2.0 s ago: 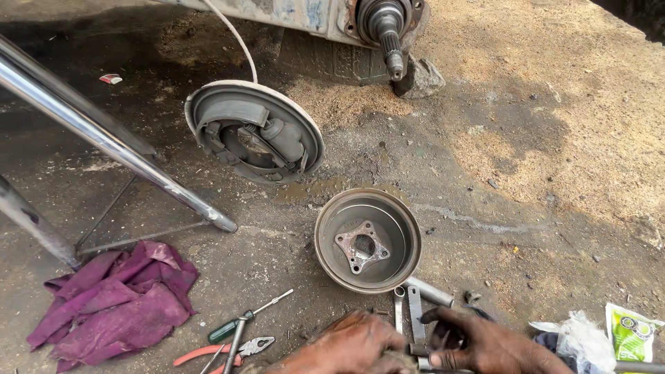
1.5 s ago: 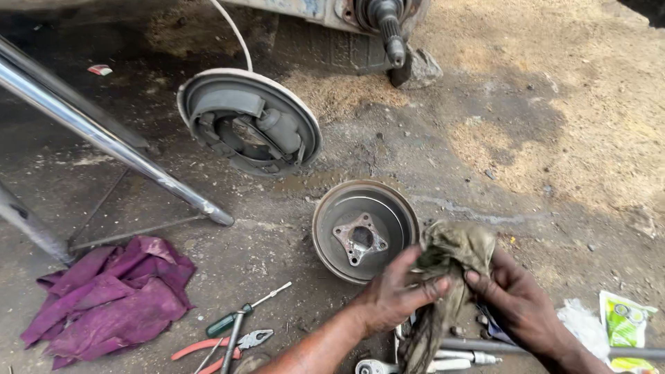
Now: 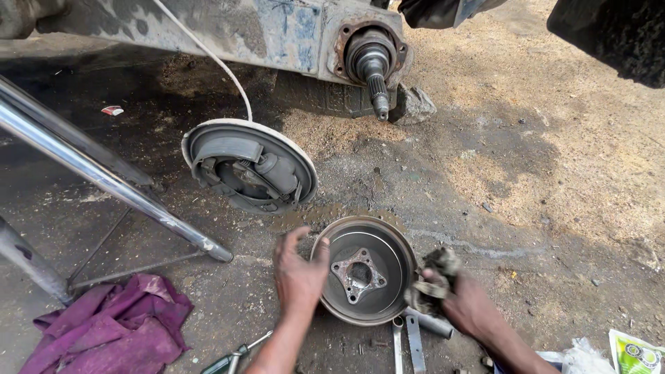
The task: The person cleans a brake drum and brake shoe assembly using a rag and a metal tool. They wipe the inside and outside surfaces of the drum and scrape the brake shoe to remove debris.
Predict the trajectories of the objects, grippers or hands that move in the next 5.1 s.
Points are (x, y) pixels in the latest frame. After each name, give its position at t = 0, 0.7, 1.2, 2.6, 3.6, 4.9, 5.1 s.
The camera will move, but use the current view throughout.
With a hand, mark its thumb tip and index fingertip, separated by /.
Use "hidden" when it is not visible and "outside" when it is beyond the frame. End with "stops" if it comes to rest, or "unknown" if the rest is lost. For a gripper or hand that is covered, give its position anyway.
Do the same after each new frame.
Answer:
round metal brake drum: (364, 270) (348, 253) (361, 289) (385, 274) (395, 278) (410, 285) (413, 285)
dirty olive-green rag: (434, 278) (373, 252) (358, 323) (475, 307) (435, 246) (421, 263) (417, 303)
left hand: (334, 244)/(312, 234) (342, 244)/(339, 221) (353, 315)/(346, 247) (381, 277)/(340, 209) (410, 270)/(364, 216) (415, 282)/(379, 240) (421, 289)/(381, 236)
right hand: (438, 284)/(441, 277) (366, 284)/(377, 274) (375, 337)/(359, 304) (488, 294)/(487, 290) (423, 285)/(407, 263) (418, 268)/(413, 269) (401, 296)/(398, 295)

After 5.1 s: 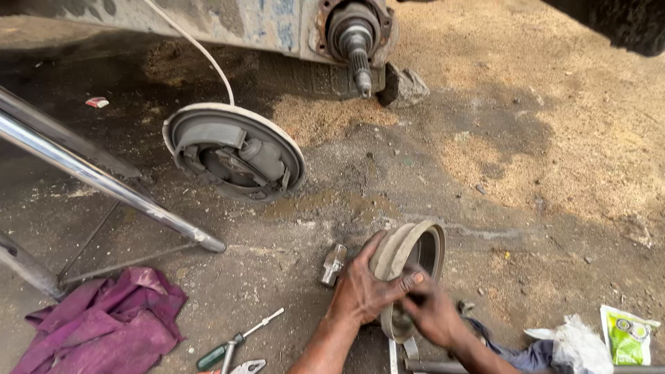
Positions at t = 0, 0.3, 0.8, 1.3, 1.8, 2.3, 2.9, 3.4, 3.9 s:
round metal brake drum: (407, 275) (414, 280) (408, 279) (407, 282) (412, 288) (411, 288) (420, 278) (410, 288) (384, 263)
dirty olive-green rag: (416, 293) (437, 247) (422, 250) (433, 247) (405, 346) (423, 303) (419, 287) (456, 250) (639, 263)
left hand: (417, 279)/(377, 227) (421, 280)/(385, 233) (410, 281)/(378, 231) (416, 291)/(381, 235) (414, 296)/(380, 240) (418, 285)/(381, 239) (423, 293)/(389, 234) (414, 276)/(388, 239) (349, 250)/(354, 248)
right hand: (399, 287)/(397, 285) (417, 281)/(421, 246) (421, 257)/(410, 253) (427, 278)/(429, 270) (427, 338)/(408, 309) (446, 316)/(436, 291) (437, 299)/(414, 299) (451, 252)/(453, 254) (592, 218)/(624, 217)

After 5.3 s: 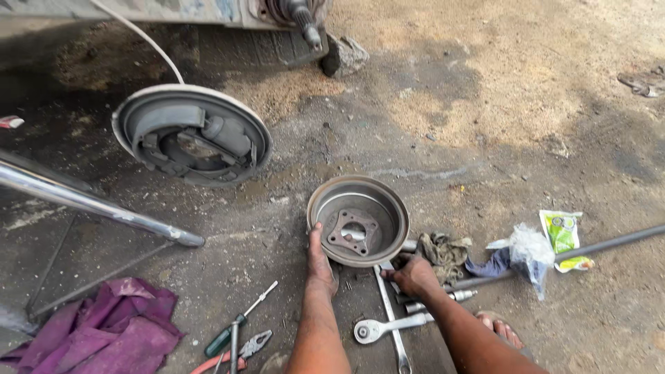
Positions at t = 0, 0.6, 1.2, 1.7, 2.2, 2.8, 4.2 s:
round metal brake drum: (357, 221) (368, 216) (365, 216) (358, 245) (363, 228) (363, 234) (361, 236)
flat metal scraper blade: (391, 276) (391, 273) (438, 241) (392, 210) stops
left hand: (318, 228)/(329, 228) (347, 225)/(338, 172) (341, 234)/(323, 179) (326, 269)/(317, 219) (331, 209)/(337, 185) (328, 217)/(337, 186) (330, 225)/(333, 188)
right hand: (384, 278)/(398, 266) (380, 275)/(390, 275) (440, 225)/(431, 214) (388, 232)/(395, 228) (394, 236)/(404, 236) (407, 212)/(400, 202) (401, 214)/(409, 188)

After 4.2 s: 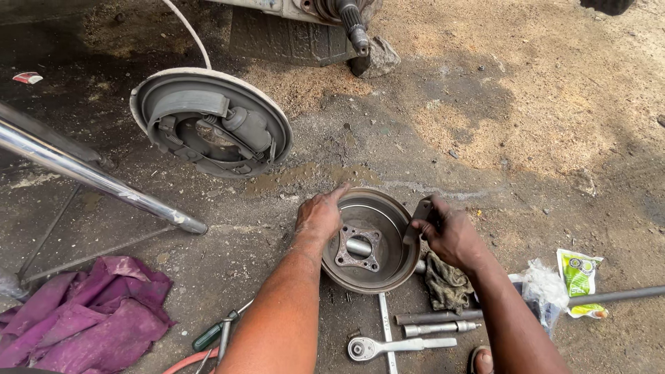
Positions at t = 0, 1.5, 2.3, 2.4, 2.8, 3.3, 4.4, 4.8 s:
round metal brake drum: (369, 240) (370, 251) (368, 264) (372, 259) (373, 257) (376, 252) (375, 242) (372, 232)
flat metal scraper blade: (418, 221) (374, 180) (353, 199) (376, 192) (373, 198) (417, 203) (405, 185) (444, 223)
left hand: (338, 224)/(347, 186) (331, 230)/(348, 195) (332, 225)/(346, 199) (334, 227)/(346, 199) (334, 228)/(348, 200) (336, 231)/(338, 201) (342, 237)/(322, 206) (339, 241)/(316, 220)
right hand: (414, 224)/(426, 197) (376, 196)/(380, 200) (371, 206)/(354, 198) (381, 202)/(368, 192) (377, 221)/(366, 195) (417, 211)/(421, 215) (394, 190)/(395, 189) (431, 228)/(437, 230)

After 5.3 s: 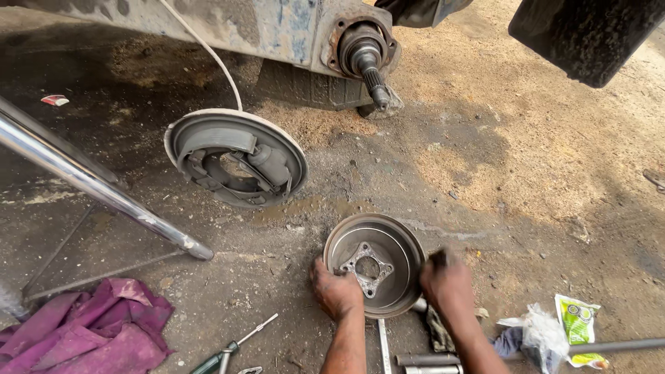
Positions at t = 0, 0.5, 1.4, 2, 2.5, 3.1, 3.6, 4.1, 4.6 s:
round metal brake drum: (374, 265) (376, 268) (366, 303) (367, 282) (369, 291) (374, 283) (374, 288) (370, 273) (377, 282)
flat metal scraper blade: (437, 259) (428, 228) (340, 230) (376, 216) (432, 255) (415, 226) (361, 224) (438, 259) (420, 246)
left hand: (344, 273)/(319, 256) (373, 296)/(326, 271) (328, 276)/(327, 257) (331, 262)/(326, 235) (332, 263)/(324, 238) (331, 264)/(322, 239) (336, 267)/(325, 238) (335, 272)/(316, 254) (346, 254)/(336, 227)
right hand: (422, 256)/(428, 252) (414, 234)/(416, 234) (332, 251)/(339, 243) (364, 228)/(366, 226) (418, 255)/(432, 266) (403, 240)/(408, 239) (362, 230)/(363, 224) (423, 253)/(430, 260) (405, 244)/(409, 243)

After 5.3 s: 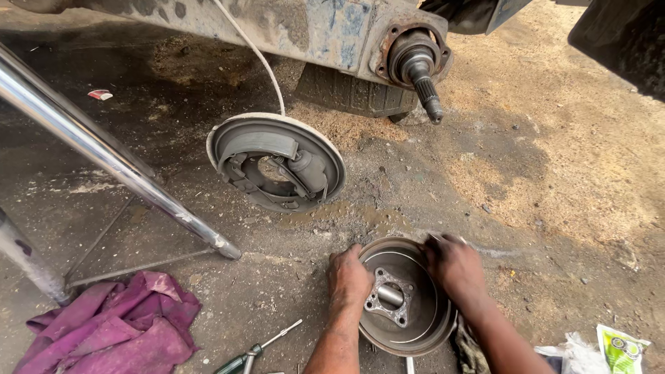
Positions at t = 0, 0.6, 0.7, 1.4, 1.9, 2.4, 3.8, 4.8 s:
round metal brake drum: (405, 296) (400, 302) (396, 298) (395, 296) (399, 290) (397, 285) (404, 266) (397, 268)
flat metal scraper blade: (433, 243) (410, 244) (444, 268) (457, 291) (470, 276) (463, 253) (466, 251) (467, 287)
left hand: (367, 277)/(358, 252) (360, 281)/(353, 249) (361, 280)/(351, 249) (365, 279)/(348, 249) (364, 281)/(345, 253) (362, 278)/(340, 251) (381, 274)/(352, 263) (426, 313)/(412, 310)
right hand: (424, 253)/(427, 253) (409, 255)/(406, 240) (440, 269)/(440, 263) (450, 283)/(457, 286) (461, 276)/(459, 278) (449, 257)/(453, 254) (458, 256)/(460, 253) (450, 282)/(456, 286)

